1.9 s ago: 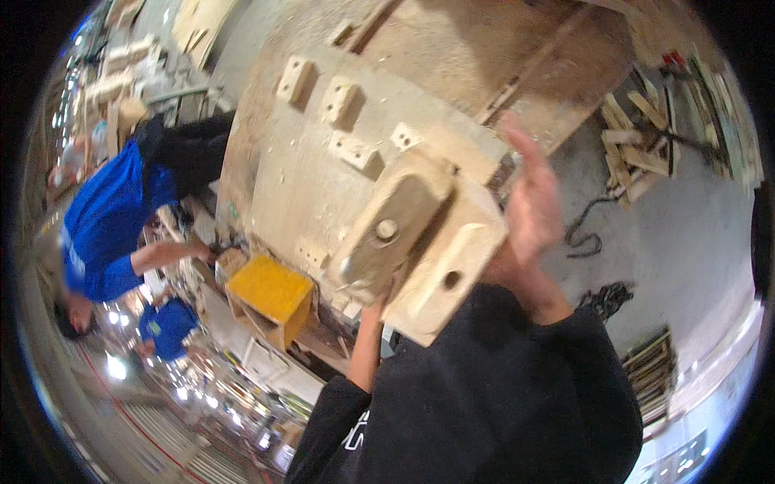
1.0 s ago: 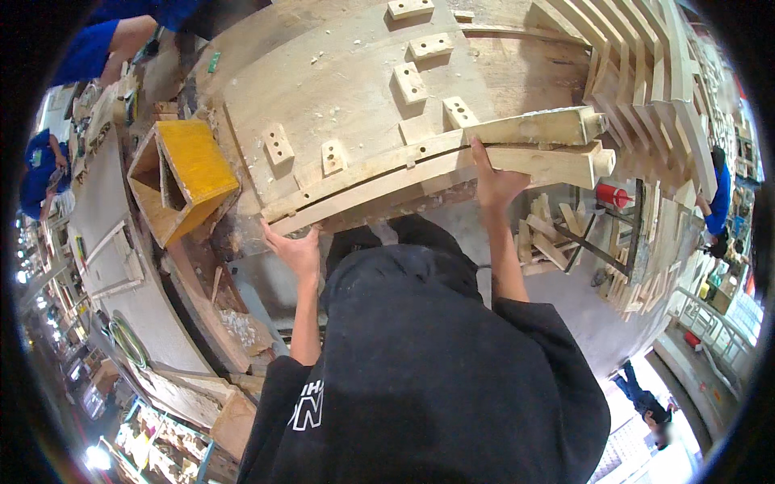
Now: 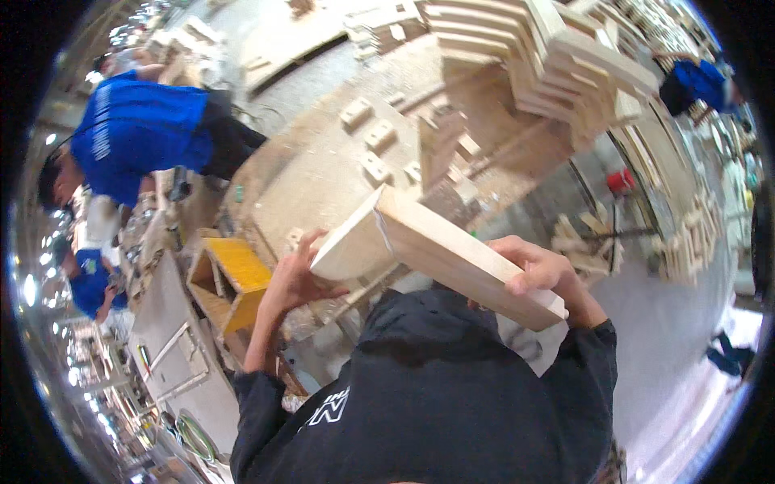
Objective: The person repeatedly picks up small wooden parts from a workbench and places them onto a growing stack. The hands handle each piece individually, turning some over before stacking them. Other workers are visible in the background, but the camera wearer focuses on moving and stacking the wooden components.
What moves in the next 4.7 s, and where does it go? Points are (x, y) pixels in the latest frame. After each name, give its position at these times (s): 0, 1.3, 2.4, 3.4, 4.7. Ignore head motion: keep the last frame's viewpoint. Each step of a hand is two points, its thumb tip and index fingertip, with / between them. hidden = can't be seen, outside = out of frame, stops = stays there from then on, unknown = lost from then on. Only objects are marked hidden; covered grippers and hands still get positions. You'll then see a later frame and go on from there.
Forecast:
L-shaped wooden part: (387, 224) (351, 179) outside (596, 3) outside
left hand: (343, 294)/(329, 246) (298, 15)/outside (362, 258)/(345, 236) (360, 261)/(345, 239) (376, 253)/(358, 230)
right hand: (513, 289)/(460, 257) (490, 264)/(467, 215) (675, 65)/(646, 42) (643, 33)/(617, 23) (439, 42)/(442, 35)

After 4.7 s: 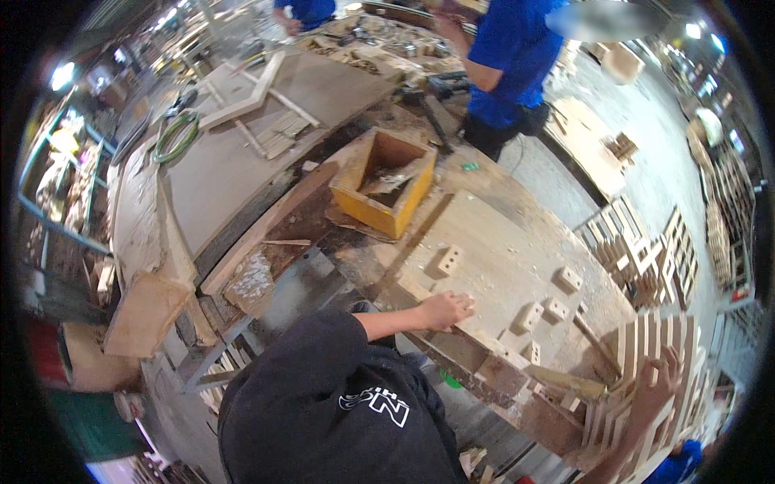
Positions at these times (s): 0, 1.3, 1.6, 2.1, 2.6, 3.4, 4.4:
L-shaped wooden part: (257, 99) (260, 102) (212, 71) outside (529, 77) (500, 354) (527, 359)
left hand: (456, 333)/(476, 314) (248, 200)/(225, 197) (247, 195)/(223, 192) (344, 131)/(333, 76) (461, 210)/(464, 131) (422, 343)/(444, 332) (461, 344)/(483, 327)
right hand: (647, 366)/(652, 366) (240, 129)/(249, 112) (203, 79)/(235, 71) outside unknown

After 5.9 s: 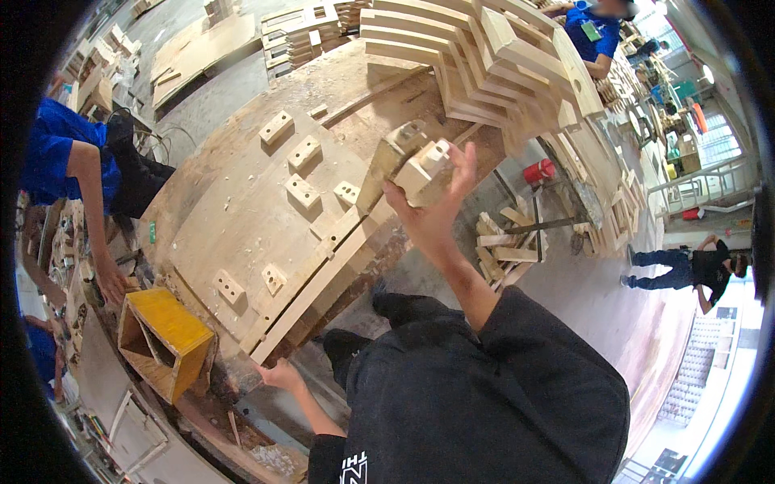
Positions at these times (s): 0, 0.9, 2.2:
L-shaped wooden part: (378, 218) (397, 236) (353, 303)
left hand: (277, 359)/(248, 351) (344, 303)/(326, 274) (236, 267)/(203, 244)
right hand: (386, 189)/(469, 151) (478, 232)/(428, 248) (494, 327)/(430, 293)

